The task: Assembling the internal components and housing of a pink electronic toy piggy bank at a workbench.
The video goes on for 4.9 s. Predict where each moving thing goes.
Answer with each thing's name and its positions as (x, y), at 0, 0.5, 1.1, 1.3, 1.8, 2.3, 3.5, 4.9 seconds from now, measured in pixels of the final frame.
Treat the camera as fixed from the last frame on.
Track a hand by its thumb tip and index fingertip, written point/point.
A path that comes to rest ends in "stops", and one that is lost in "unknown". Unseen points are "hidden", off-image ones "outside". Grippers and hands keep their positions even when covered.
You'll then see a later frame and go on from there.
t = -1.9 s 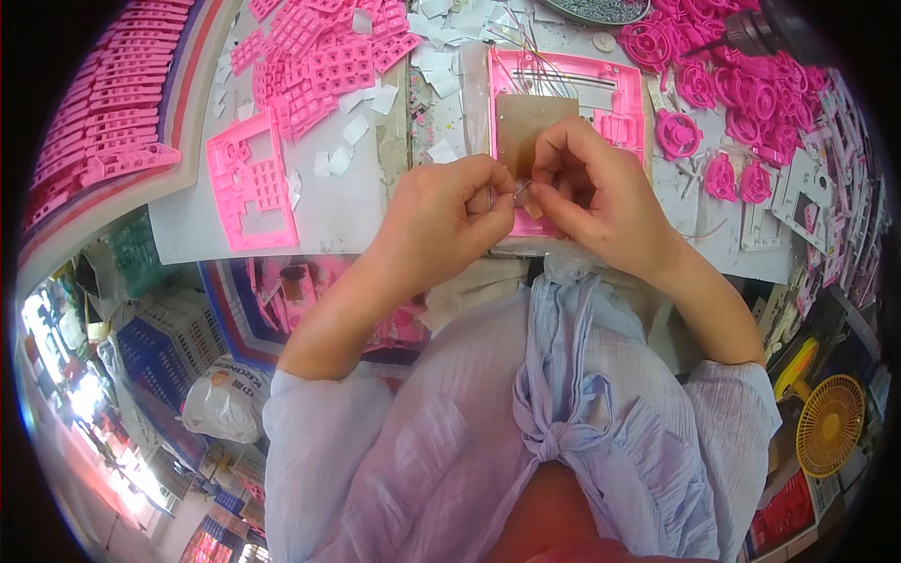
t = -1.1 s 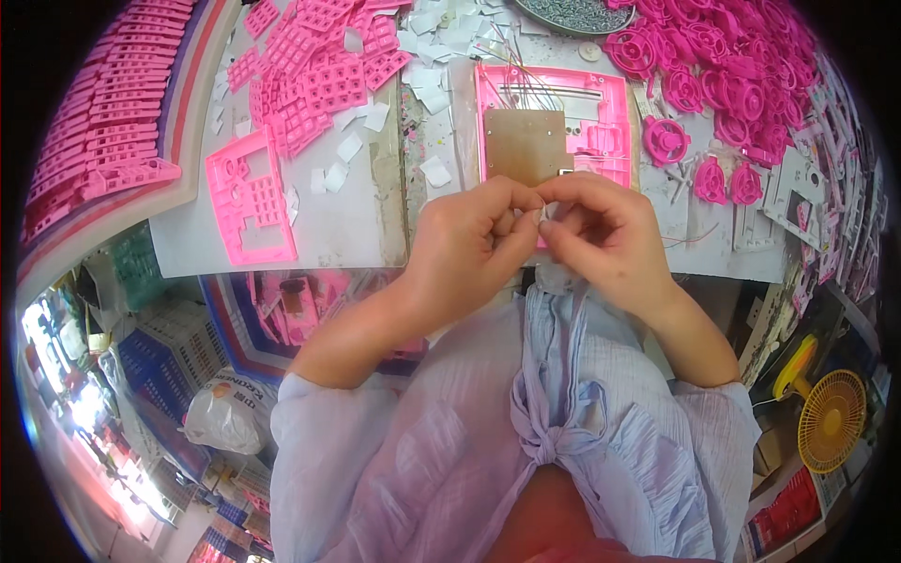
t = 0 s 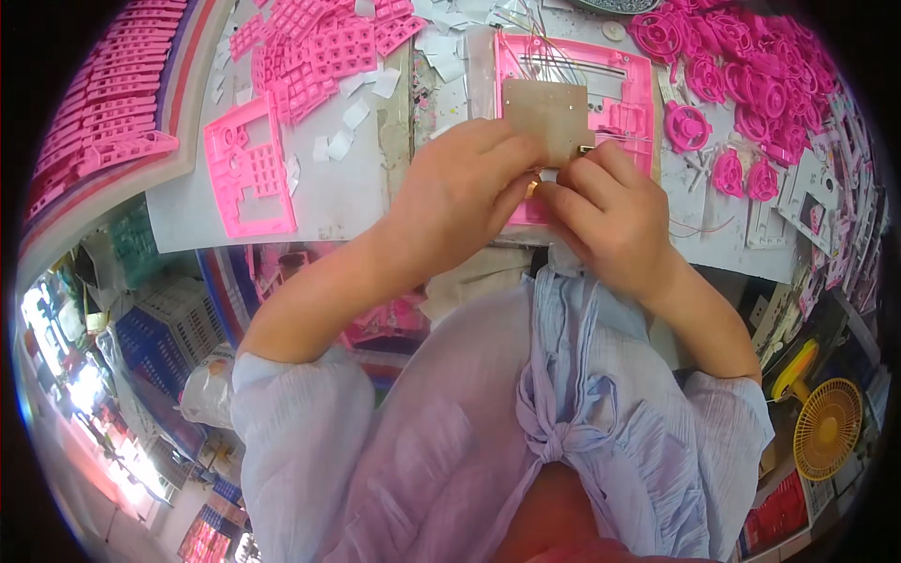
left hand: (524, 172)/(539, 155) (525, 171)/(538, 155) (485, 216)/(480, 196) (479, 212)/(468, 209) (515, 116)/(515, 113) (525, 169)/(526, 157) (570, 246)/(611, 221) (540, 58)/(530, 43)
right hand: (561, 211)/(557, 193) (556, 220)/(551, 202) (554, 214)/(543, 179) (557, 224)/(540, 187) (560, 239)/(539, 193) (554, 232)/(540, 189) (647, 239)/(633, 202) (568, 151)/(551, 135)

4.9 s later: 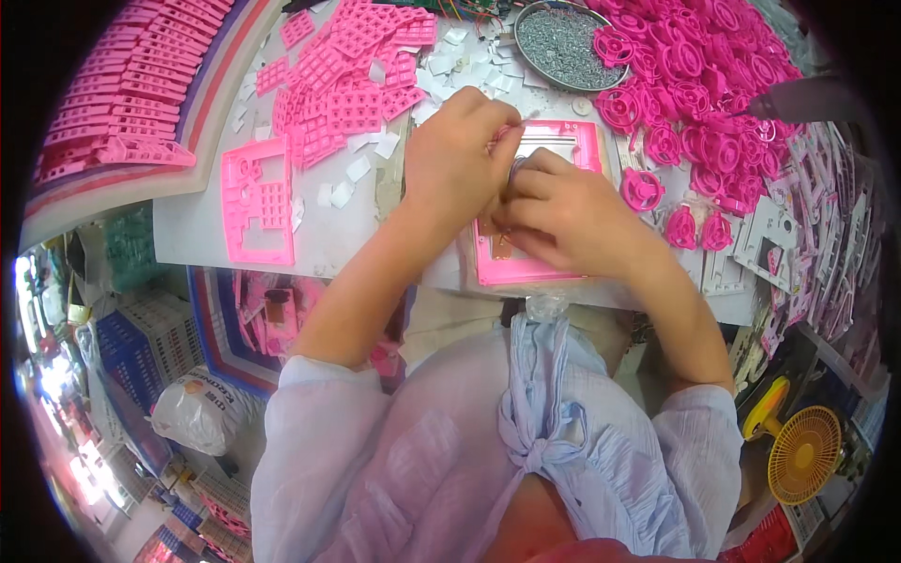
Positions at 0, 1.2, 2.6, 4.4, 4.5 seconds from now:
small wired metal contact switch: hidden hidden (553, 169) (521, 132) (521, 134)
left hand: (517, 133)/(510, 119) (532, 181)/(535, 170) (538, 155)/(534, 148) (511, 141)/(504, 131) (511, 144)/(505, 133)
right hand: (533, 214)/(518, 201) (570, 213)/(578, 205) (578, 198)/(569, 178) (535, 145)/(533, 124) (538, 151)/(536, 128)

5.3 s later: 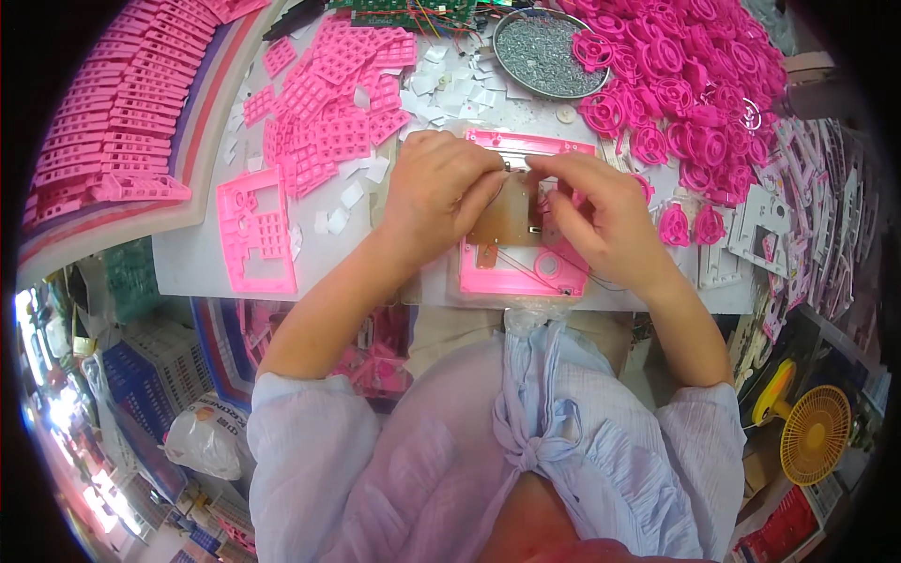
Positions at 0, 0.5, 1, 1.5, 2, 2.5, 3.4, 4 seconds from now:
black plastic roller mechanism: hidden hidden hidden hidden hidden hidden (548, 217) (525, 175)
small wired metal contact switch: (512, 167) (494, 154) (520, 195) (516, 185) (513, 179) (480, 159) (488, 158) (512, 155)
left hand: (495, 178)/(495, 167) (481, 165)/(478, 158) (503, 201)/(507, 190) (496, 192)/(502, 182) (494, 184)/(498, 175) (464, 170)/(463, 161) (473, 165)/(475, 156) (493, 162)/(494, 153)
right hand: (555, 195)/(535, 159) (505, 244)/(501, 185) (614, 168)/(610, 144) (568, 217)/(560, 184) outside outside (563, 249)/(552, 194) (550, 203)/(541, 148)

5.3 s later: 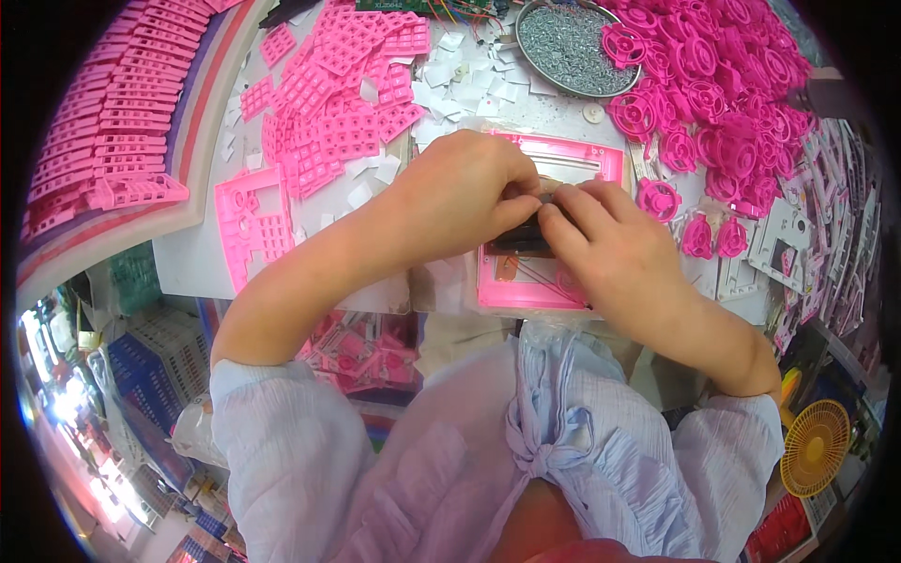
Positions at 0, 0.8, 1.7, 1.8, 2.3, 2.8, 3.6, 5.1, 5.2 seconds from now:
black plastic roller mechanism: (527, 234) (538, 230) (546, 223) (546, 226) (538, 229) (534, 231) (539, 221) stops
grey electric screwdriver: hidden hidden hidden hidden hidden (827, 103) (822, 107) (769, 247) (763, 247)
left hand: (527, 204)/(520, 192) (520, 208)/(522, 202) (510, 196)/(513, 190) (514, 204)/(519, 195) (514, 214)/(520, 199) (531, 205)/(522, 202) (579, 57)/(566, 51) (528, 247)/(524, 201) (527, 245)/(524, 201)
right hand: (569, 250)/(552, 211) (569, 247)/(557, 191) (556, 227)/(558, 184) (571, 247)/(566, 192) (569, 247)/(551, 212) (579, 248)/(559, 210) unknown

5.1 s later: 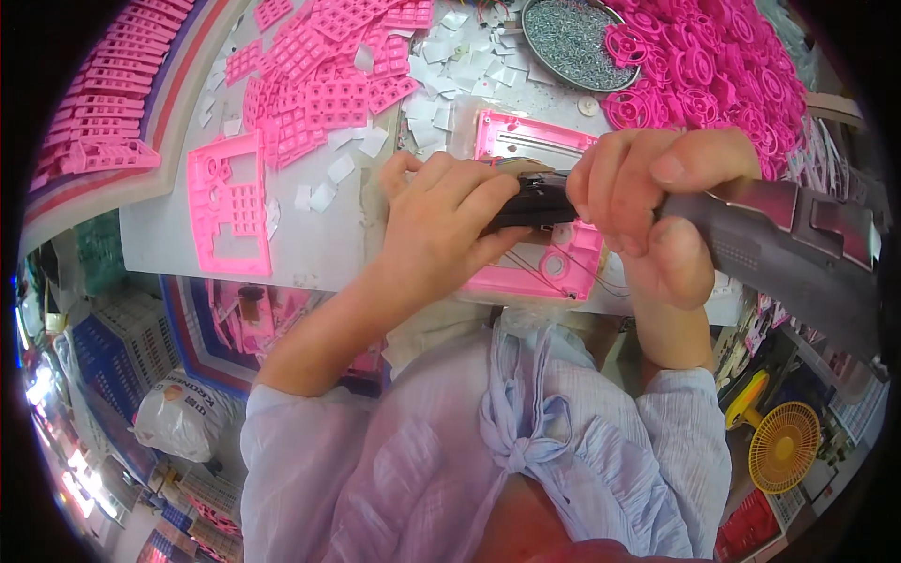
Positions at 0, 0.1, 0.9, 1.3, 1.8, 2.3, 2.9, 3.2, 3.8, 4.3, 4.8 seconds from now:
black plastic roller mechanism: (524, 205) (522, 205) (532, 201) (537, 200) (539, 195) (550, 145) (538, 145) (538, 145) (538, 145) (554, 148) (552, 152)
grey electric screwdriver: (760, 246) (755, 246) (756, 245) (748, 251) (836, 104) (836, 104) (836, 104) (783, 80) (833, 221) (809, 176) (734, 110)
left hand: (513, 232)/(515, 184) (513, 230)/(515, 184) (526, 232)/(523, 176) (518, 233)/(525, 184) (523, 224)/(513, 164) (518, 207)/(519, 142) (516, 114)/(502, 101) (578, 55)/(575, 51) (574, 165)/(584, 158) (558, 169)/(567, 140) (556, 166)/(560, 140)
right hand: (672, 243)/(668, 140) (654, 242)/(652, 146) (605, 229)/(624, 162) (559, 231)/(583, 175) (571, 218)/(555, 154) (595, 120)/(606, 107) (637, 153)/(650, 125) unknown

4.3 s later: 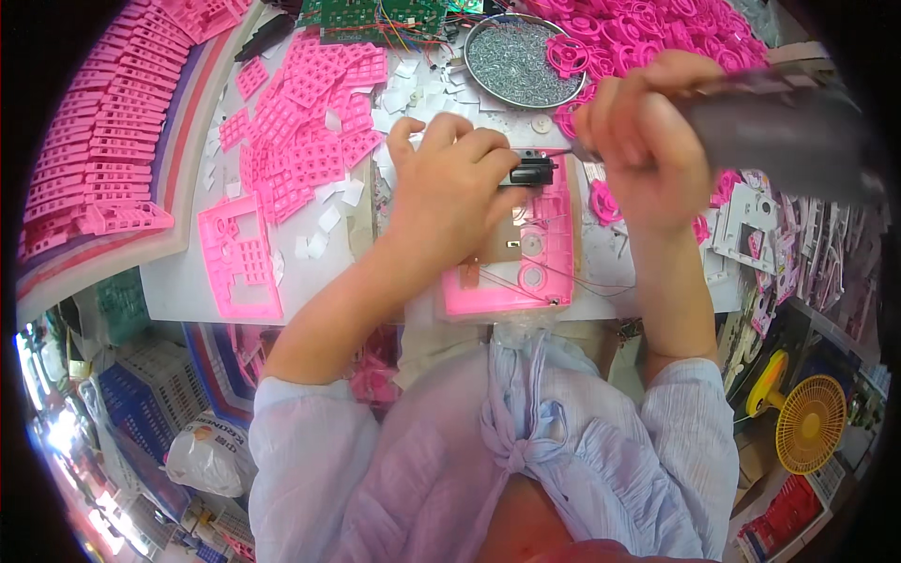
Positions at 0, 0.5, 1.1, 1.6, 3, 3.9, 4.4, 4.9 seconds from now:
pink housing with brown circuit board: (508, 234) (507, 240) (283, 405) hidden hidden hidden hidden hidden
black plastic roller mechanism: (518, 170) (519, 174) (262, 369) hidden hidden hidden hidden hidden
grey electric screwdriver: (746, 134) (665, 93) outside stops
magenta ring knob: (605, 203) (605, 203) (609, 211) (531, 240) (534, 244) (534, 244) hidden hidden
empty pink housing panel: hidden hidden hidden hidden hidden (450, 190) (566, 124) (514, 160)
cartoon printed faceplate: hidden hidden hidden hidden hidden (828, 153) (562, 178) (483, 196)
left hand: (517, 191)/(520, 163) (517, 188)/(516, 163) (262, 394)/(261, 355) (529, 241)/(530, 224) (238, 9)/(205, 3) (390, 215)/(399, 173) (424, 204)/(493, 169) (426, 186)/(373, 132)
right hand: (656, 115)/(654, 66) (532, 122)/(541, 100) (611, 219)/(612, 193) (559, 261)/(560, 241) (637, 253)/(639, 239) (866, 190)/(856, 167) (526, 274)/(519, 172) (556, 219)/(547, 151)

